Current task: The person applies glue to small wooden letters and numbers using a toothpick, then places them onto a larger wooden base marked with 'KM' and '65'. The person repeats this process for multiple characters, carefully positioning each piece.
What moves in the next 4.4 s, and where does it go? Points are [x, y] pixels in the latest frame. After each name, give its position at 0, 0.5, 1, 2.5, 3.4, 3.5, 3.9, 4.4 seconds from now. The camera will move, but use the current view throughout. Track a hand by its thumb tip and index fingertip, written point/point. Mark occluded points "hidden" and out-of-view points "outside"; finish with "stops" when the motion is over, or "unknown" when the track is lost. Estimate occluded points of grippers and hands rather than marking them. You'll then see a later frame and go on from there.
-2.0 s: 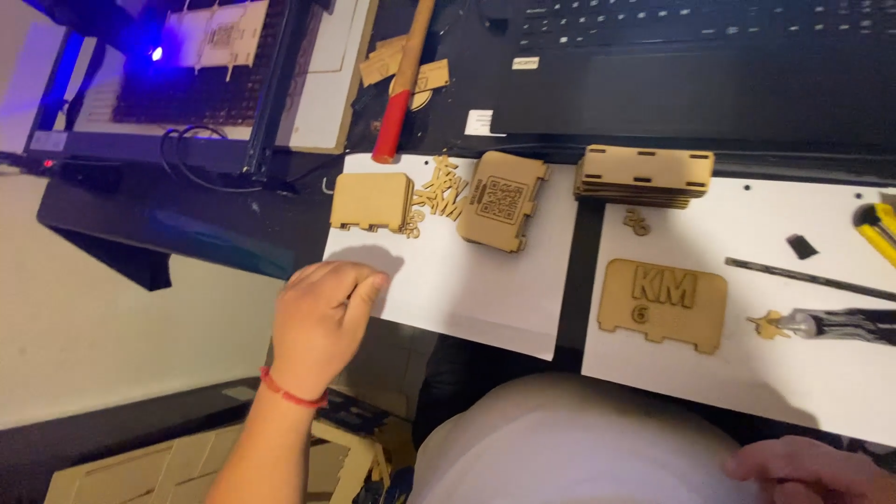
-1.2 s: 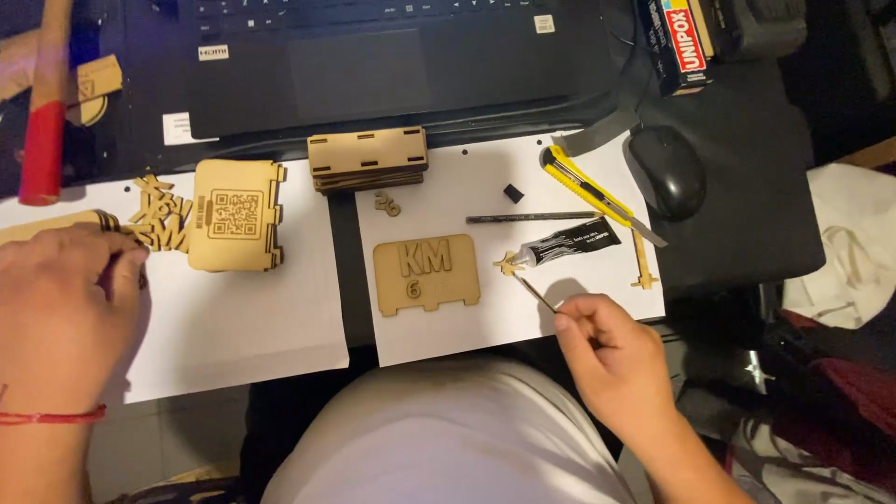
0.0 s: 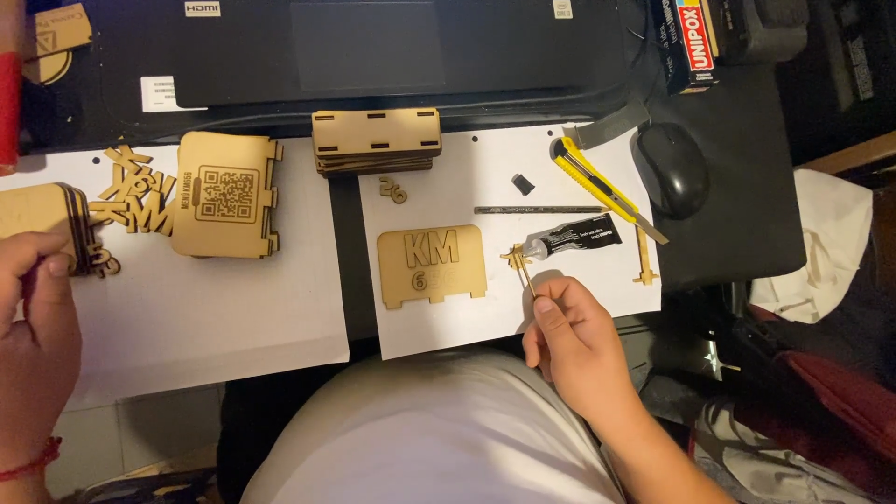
thin wooden glue stick: [526, 280] [533, 277] [526, 281] [532, 288] [541, 282] [554, 280] [621, 271] [626, 361]
left hand: [51, 261]/[63, 238] [65, 265]/[78, 253] [89, 271]/[110, 262] [516, 250]/[524, 242] [523, 223]/[534, 231] [525, 197]/[552, 202] [442, 245]/[467, 226] [521, 358]/[538, 336]
right hand: [542, 298]/[535, 315] [543, 296]/[533, 306] [547, 302]/[548, 303] [536, 298]/[531, 288] [555, 302]/[550, 288] [569, 304]/[565, 287] [634, 303]/[632, 283] [632, 375]/[640, 359]

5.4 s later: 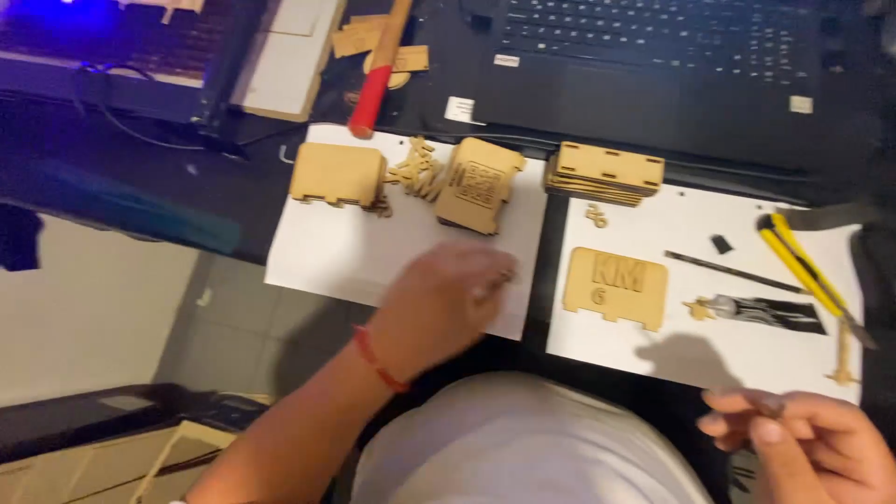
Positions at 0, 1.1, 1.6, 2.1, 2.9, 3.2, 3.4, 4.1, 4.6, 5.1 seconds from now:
thin wooden glue stick: [770, 409] [755, 419] [809, 453] [775, 425] outside [891, 395] [863, 372] [862, 377] [877, 397] [857, 402]
small wooden number 5: [592, 211] [592, 211] hidden hidden [822, 358] [812, 348] [824, 361] [834, 361] [835, 372] [832, 378]
left hand: [502, 289]/[517, 274] [421, 226]/[430, 227] [586, 221]/[588, 221] [582, 227]/[587, 226] [810, 372]/[815, 341] [790, 361]/[824, 335] [800, 375]/[845, 348] [809, 379]/[840, 342] [814, 392]/[841, 354] [815, 396]/[837, 364]
right hand: [763, 421]/[772, 415] [760, 427]/[749, 414] [794, 453]/[795, 446] [768, 429]/[759, 414] [894, 416]/[884, 395] outside/[894, 392] outside outside outside outside/[883, 402]

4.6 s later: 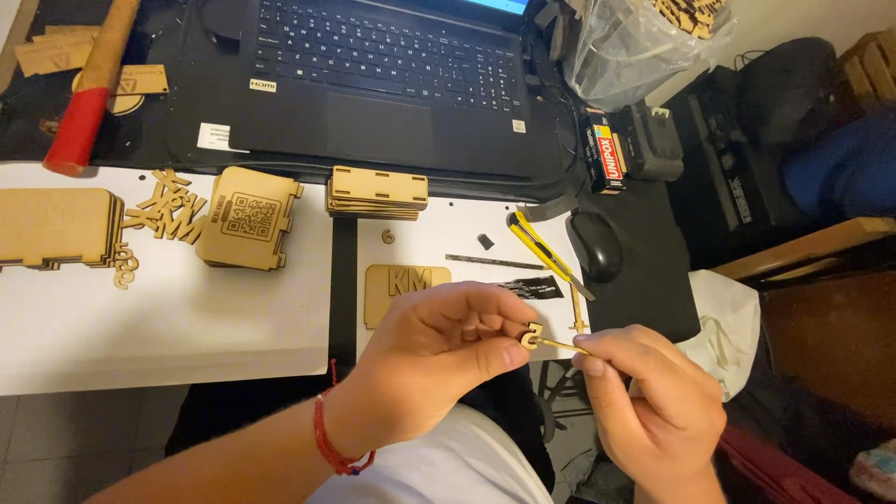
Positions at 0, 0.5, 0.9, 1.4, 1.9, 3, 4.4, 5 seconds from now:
thin wooden glue stick: [561, 346] [553, 353] [554, 352] [551, 338] [548, 327] [544, 358] stops
small wooden number 5: [532, 336] [528, 342] [526, 344] [513, 328] [510, 338] [517, 345] stops
left hand: [525, 355]/[532, 322] [525, 358]/[529, 330] [525, 361]/[529, 334] [503, 341]/[521, 302] [507, 359]/[511, 320] [508, 358]/[514, 329] stops

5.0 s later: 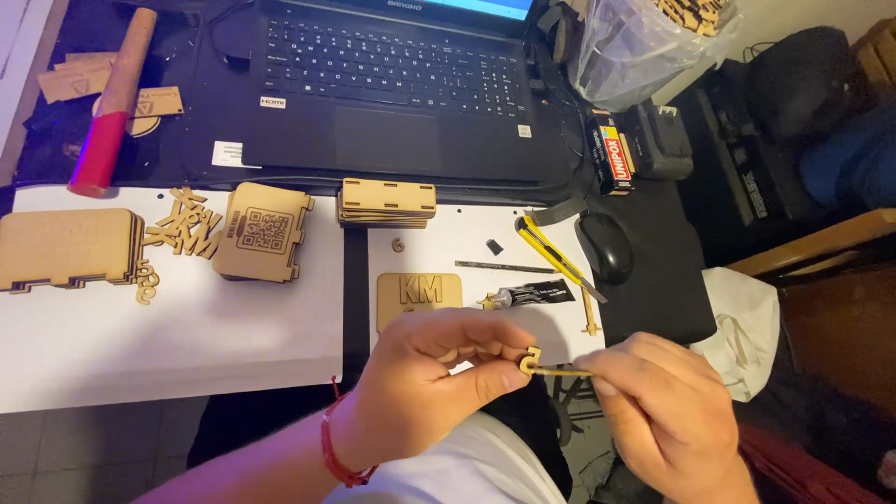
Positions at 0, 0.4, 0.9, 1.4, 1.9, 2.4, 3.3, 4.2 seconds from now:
thin wooden glue stick: [563, 371] [564, 351] [560, 344] [559, 357] [560, 330] [573, 387] [541, 351] [573, 350]
small wooden number 5: [529, 361] [528, 361] [527, 359] [522, 354] [523, 355] [525, 341] [508, 329] [515, 316]
left hand: [522, 375]/[527, 346] [518, 371]/[525, 339] [512, 370]/[512, 298] [510, 365]/[509, 285] [510, 364]/[507, 278] [535, 366]/[561, 346] [481, 326]/[492, 288] [513, 337]/[524, 301]
right hand: [600, 371]/[582, 361] [602, 363]/[585, 351] [601, 354]/[581, 342] [597, 369]/[577, 356] [601, 352]/[580, 342] [589, 400]/[567, 379] [569, 382]/[553, 365] [602, 369]/[594, 349]

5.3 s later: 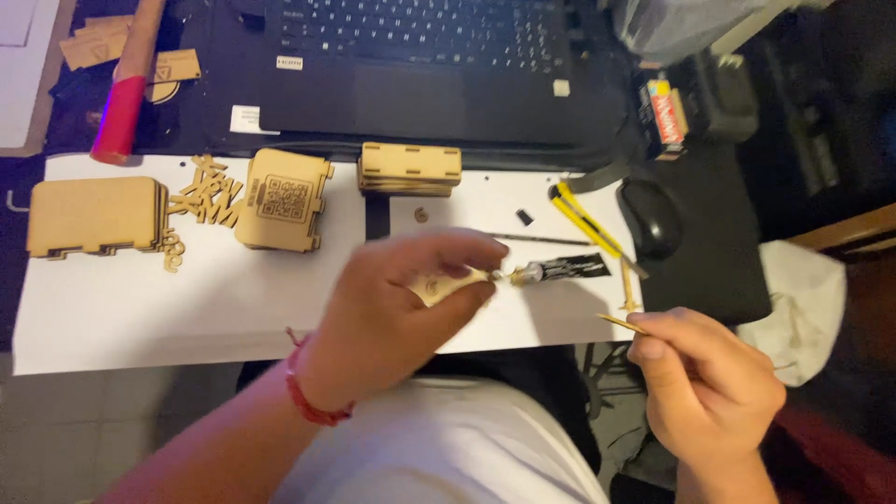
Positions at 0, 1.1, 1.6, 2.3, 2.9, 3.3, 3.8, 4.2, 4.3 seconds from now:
thin wooden glue stick: [622, 323] [491, 314] [490, 314] [473, 313] [464, 310] [465, 308] [462, 322] [459, 333] [460, 333]
small wooden number 5: [496, 274] hidden hidden [447, 286] [444, 284] [442, 280] hidden hidden hidden
left hand: [485, 287]/[498, 259] [446, 288]/[452, 281] [443, 286]/[454, 270] [442, 284]/[445, 276] [426, 293]/[440, 268] [338, 288]/[345, 288] [419, 290]/[434, 273] stops
right hand: [641, 336]/[633, 322] [509, 317]/[489, 309] [507, 314]/[498, 314] [491, 311]/[474, 304] [483, 307]/[474, 305] [482, 302]/[475, 303] [481, 303]/[478, 314] [482, 314]/[476, 323] [483, 314]/[476, 322]

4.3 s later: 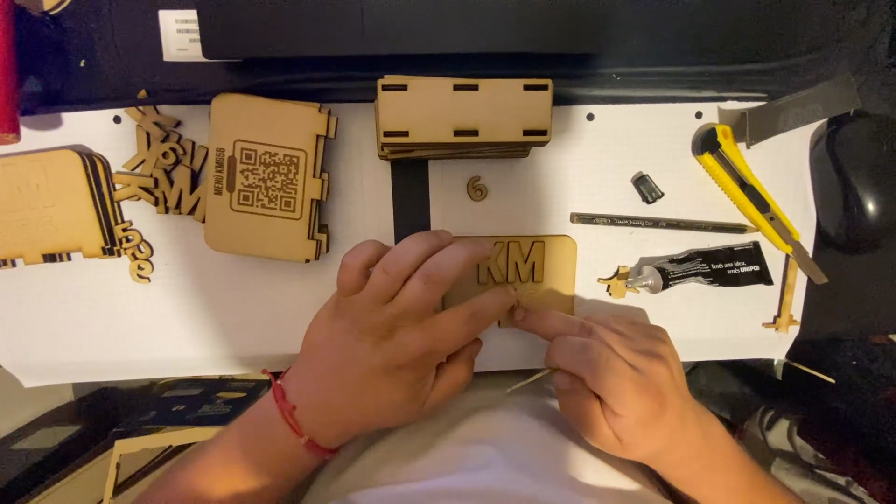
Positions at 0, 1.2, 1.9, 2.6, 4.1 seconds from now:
thin wooden glue stick: [528, 381] [533, 384] [549, 390] [566, 396] [689, 491]
small wooden number 5: hidden [509, 297] [509, 297] hidden [514, 318]
left hand: [470, 328]/[503, 302] [470, 323]/[504, 305] [467, 316]/[505, 300] [483, 357]/[522, 310] [471, 238]/[469, 243]
right hand: [564, 357]/[553, 365] [562, 362]/[557, 372] [563, 362]/[560, 367] [590, 372]/[582, 374] [704, 471]/[689, 471]

